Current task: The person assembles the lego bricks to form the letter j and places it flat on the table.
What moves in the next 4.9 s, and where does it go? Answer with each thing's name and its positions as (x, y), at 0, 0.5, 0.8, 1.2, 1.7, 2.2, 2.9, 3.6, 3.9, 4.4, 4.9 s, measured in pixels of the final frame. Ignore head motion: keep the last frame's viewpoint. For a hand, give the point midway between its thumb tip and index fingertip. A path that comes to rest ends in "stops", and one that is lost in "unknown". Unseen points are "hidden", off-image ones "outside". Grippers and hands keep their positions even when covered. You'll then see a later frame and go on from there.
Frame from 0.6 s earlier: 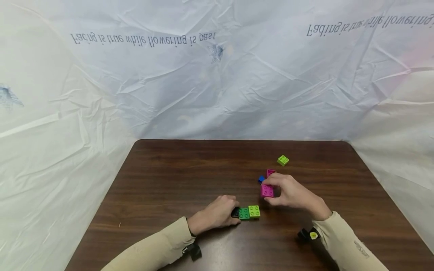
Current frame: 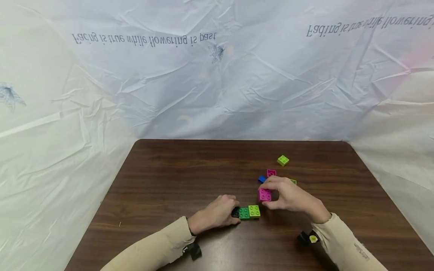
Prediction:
pink square lego brick: (265, 195) (264, 197) (262, 200) (262, 201) (261, 203) (260, 204) (260, 206) (260, 209) stops
right hand: (263, 199) (262, 202) (260, 205) (260, 206) (259, 208) (258, 209) (259, 212) (258, 214) stops

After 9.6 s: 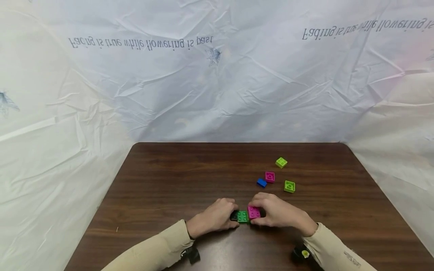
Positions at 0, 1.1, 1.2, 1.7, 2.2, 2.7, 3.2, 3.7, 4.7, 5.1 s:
right hand: (251, 218) (250, 217) (250, 217) (252, 218) (250, 217) (254, 202) (265, 181) (277, 164) (282, 161) (283, 162)

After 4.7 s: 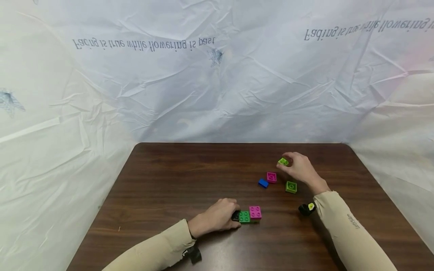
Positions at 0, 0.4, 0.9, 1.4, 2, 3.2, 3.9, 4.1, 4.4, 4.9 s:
lime green square lego brick: (283, 162) (283, 162) (282, 162) (282, 162) (282, 163) (278, 167) (270, 177) (266, 182) (263, 188) (260, 194)
right hand: (283, 161) (284, 163) (285, 163) (285, 163) (286, 164) (281, 169) (272, 179) (268, 185) (264, 191) (260, 198)

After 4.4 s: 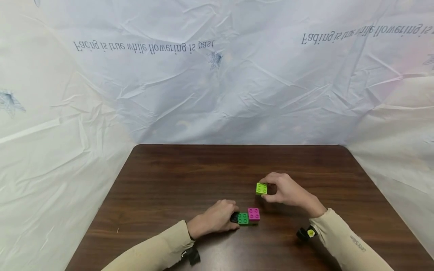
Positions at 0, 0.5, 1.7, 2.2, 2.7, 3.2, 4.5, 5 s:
lime green square lego brick: (262, 189) (258, 195) (255, 210) stops
right hand: (263, 192) (259, 199) (255, 215) (255, 215) (255, 216) (254, 217) (262, 205) (273, 188)

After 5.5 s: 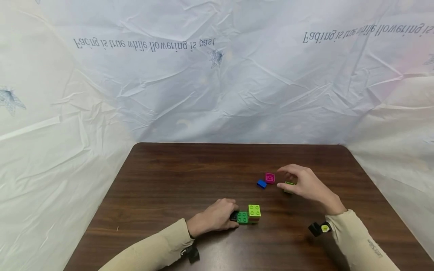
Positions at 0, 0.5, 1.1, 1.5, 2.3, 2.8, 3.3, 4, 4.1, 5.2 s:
lime green square lego brick: (289, 187) (289, 187) (289, 187) (289, 187) (290, 189) (291, 188) (289, 186) (287, 187) (287, 187) (276, 191)
right hand: (281, 180) (287, 183) (291, 187) (292, 190) (287, 190) (289, 190) (286, 188) (286, 189) (286, 190) (276, 191)

